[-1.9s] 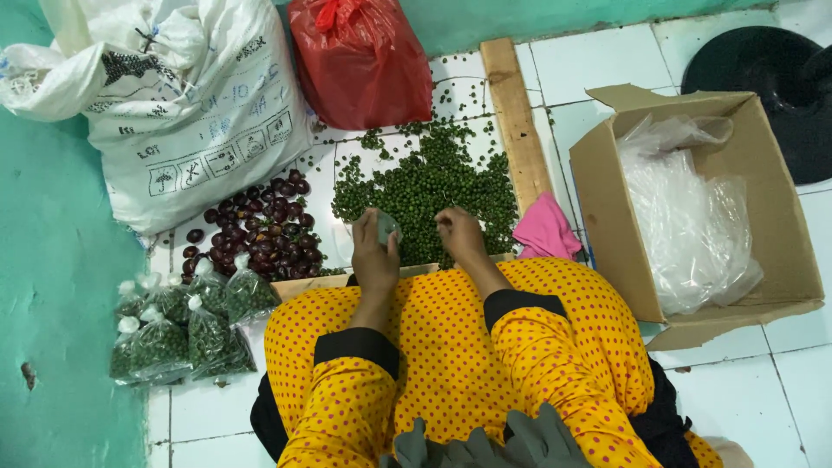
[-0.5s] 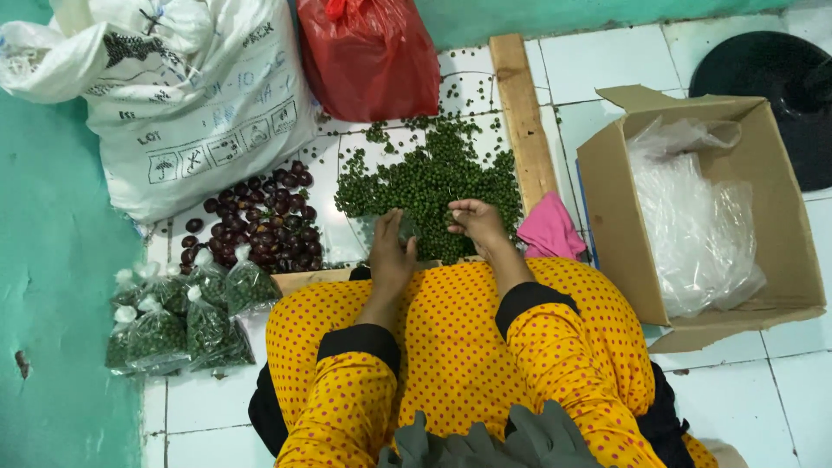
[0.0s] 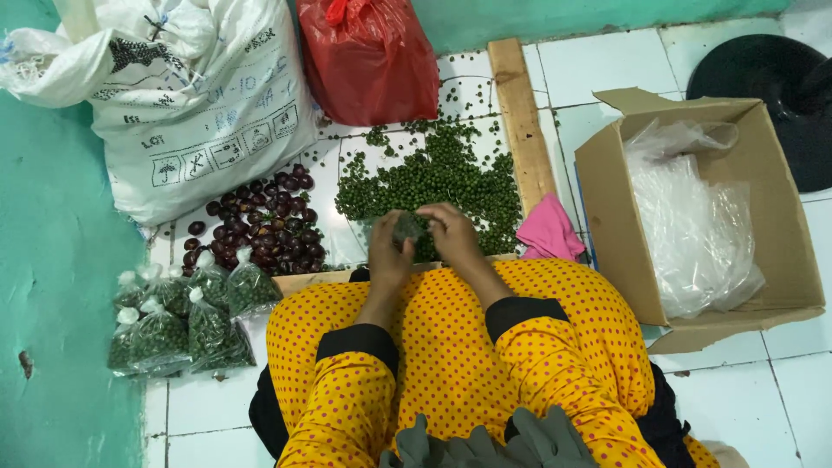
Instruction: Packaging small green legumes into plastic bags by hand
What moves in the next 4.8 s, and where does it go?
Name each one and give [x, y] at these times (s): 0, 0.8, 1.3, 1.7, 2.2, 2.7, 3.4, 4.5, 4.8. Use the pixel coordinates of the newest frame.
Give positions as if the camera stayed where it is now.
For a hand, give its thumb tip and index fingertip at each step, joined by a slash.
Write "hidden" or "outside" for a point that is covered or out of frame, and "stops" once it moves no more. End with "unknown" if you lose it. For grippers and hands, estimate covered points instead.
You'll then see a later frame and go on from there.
small clear plastic bag: [390, 229] [374, 220] [379, 222] [383, 224] [375, 217] [375, 218] [376, 217] [381, 226] [383, 225]
left hand: [407, 238]/[397, 213] [390, 231]/[376, 204] [396, 237]/[397, 216] [400, 236]/[397, 211] [382, 229]/[366, 201] [390, 231]/[378, 205] [386, 230]/[372, 200] [401, 240]/[396, 210] [394, 235]/[387, 206]
right hand: [432, 225]/[415, 214] [438, 243]/[437, 226] [448, 219]/[446, 208] [427, 216]/[421, 203] [435, 234]/[433, 208] [448, 216]/[447, 206] [436, 211]/[429, 196] [432, 214]/[433, 202] [431, 223]/[413, 216]

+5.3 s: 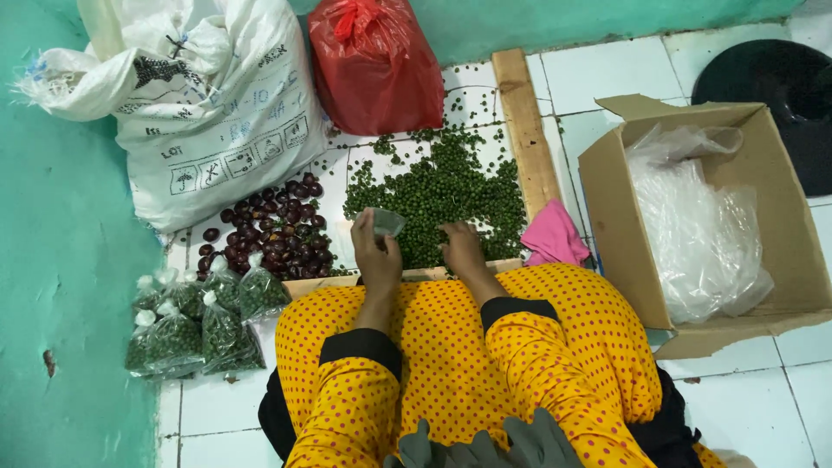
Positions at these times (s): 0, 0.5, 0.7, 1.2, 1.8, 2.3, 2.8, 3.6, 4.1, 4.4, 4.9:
left hand: [382, 235]/[369, 207] [399, 240]/[391, 209] [405, 244]/[398, 213] [370, 234]/[353, 209] [398, 240]/[392, 212] [397, 240]/[390, 212] [403, 239]/[395, 209] [404, 244]/[399, 214] [406, 244]/[401, 214] [389, 235]/[376, 206] [393, 239]/[384, 208]
right hand: [441, 246]/[439, 227] [462, 224]/[458, 214] [458, 215]/[458, 207] [467, 223]/[461, 208] [446, 243]/[443, 237] [445, 232]/[445, 227] [428, 217]/[418, 209] [445, 235]/[446, 227] [437, 221]/[435, 209] [446, 217]/[442, 201] [441, 249]/[440, 233]

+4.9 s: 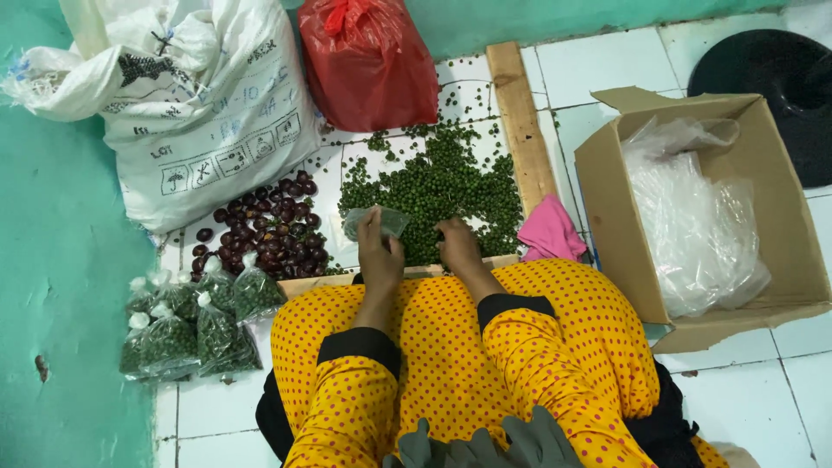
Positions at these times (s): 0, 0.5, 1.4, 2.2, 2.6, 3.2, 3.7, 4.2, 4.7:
left hand: [387, 236]/[378, 205] [388, 235]/[377, 206] [403, 242]/[399, 208] [398, 241]/[394, 209] [394, 241]/[384, 209] [385, 238]/[372, 208] stops
right hand: [437, 245]/[436, 229] [443, 229]/[438, 227] [411, 234]/[402, 232] [432, 245]/[430, 232] [425, 251]/[425, 245] [430, 248]/[427, 239] [420, 265]/[430, 274] [431, 248]/[428, 242] [446, 256]/[447, 262]

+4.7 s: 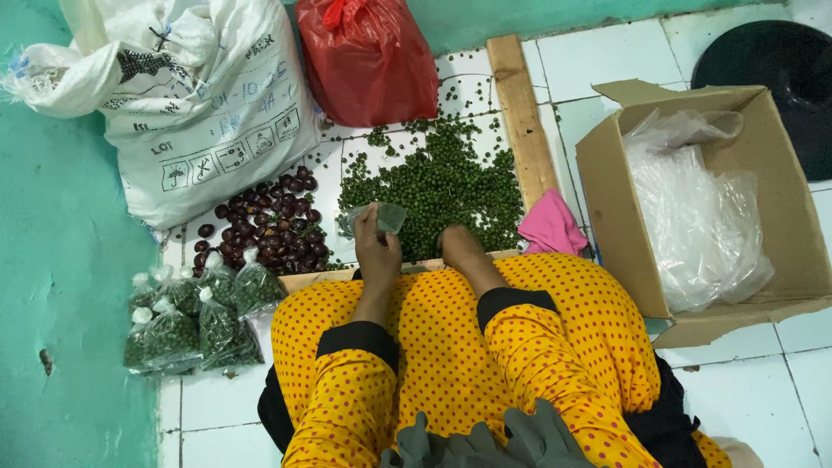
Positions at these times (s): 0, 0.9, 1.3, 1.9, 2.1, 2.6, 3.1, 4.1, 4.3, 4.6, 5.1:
small clear plastic bag: [374, 220] [372, 218] [375, 220] [373, 218] [326, 216] [374, 225] [375, 226] [370, 217] [367, 218] [367, 218] [375, 222]
left hand: [384, 232]/[375, 204] [379, 231]/[364, 203] [392, 234]/[382, 206] [381, 225]/[368, 198] [331, 227]/[307, 205] [397, 242]/[393, 208] [401, 242]/[398, 210] [384, 230]/[371, 200] [384, 232]/[371, 201] [382, 232]/[369, 202] [398, 237]/[394, 206]
right hand: [446, 251]/[447, 257] [460, 216]/[459, 201] [446, 226]/[444, 221] [437, 208]/[424, 197] [466, 214]/[464, 201] [451, 213]/[448, 217] [436, 208]/[428, 200] [442, 239]/[446, 224] [448, 236]/[448, 228] [445, 244]/[443, 235] [434, 210]/[430, 201]

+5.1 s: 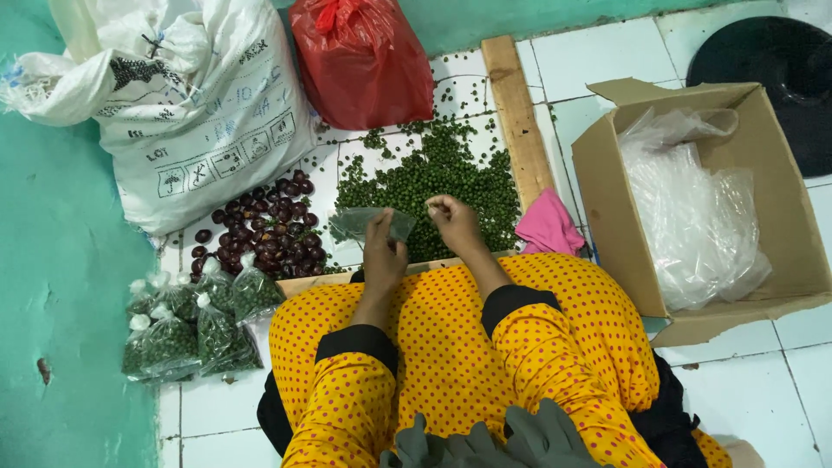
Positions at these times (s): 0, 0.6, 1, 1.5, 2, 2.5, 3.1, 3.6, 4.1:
small clear plastic bag: [372, 225] [335, 217] [370, 224] [372, 226] [372, 226] [365, 223] [371, 225] [372, 228] [365, 221]
left hand: [395, 240]/[390, 209] [347, 227]/[323, 206] [390, 237]/[385, 203] [396, 241]/[390, 208] [398, 242]/[392, 209] [379, 234]/[366, 205] [393, 238]/[387, 209] [406, 242]/[402, 214] [379, 232]/[361, 202]
right hand: [431, 212]/[427, 204] [456, 207]/[449, 194] [446, 233]/[444, 222] [419, 226]/[414, 217] [423, 222]/[412, 221] [451, 234]/[450, 224] [432, 221]/[433, 212] [410, 233]/[406, 224] [452, 215]/[450, 202]

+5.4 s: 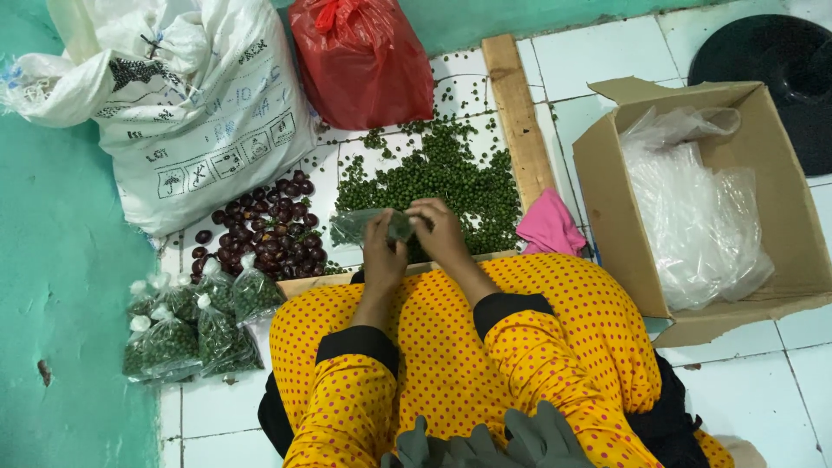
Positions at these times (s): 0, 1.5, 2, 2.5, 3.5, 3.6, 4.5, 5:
small clear plastic bag: [372, 226] [370, 225] [370, 227] [362, 223] [352, 223] [360, 224] [362, 222] [369, 229]
left hand: [397, 239]/[391, 210] [393, 241]/[387, 211] [393, 241]/[388, 211] [376, 233]/[361, 208] [367, 234]/[353, 202] [384, 235]/[375, 203] [367, 238]/[354, 207] [385, 243]/[382, 213]
right hand: [416, 219]/[408, 212] [416, 223]/[409, 217] [443, 239]/[444, 222] [425, 235]/[423, 229] [436, 237]/[438, 221] [436, 238]/[434, 230] [447, 227]/[469, 201] [422, 230]/[417, 222]

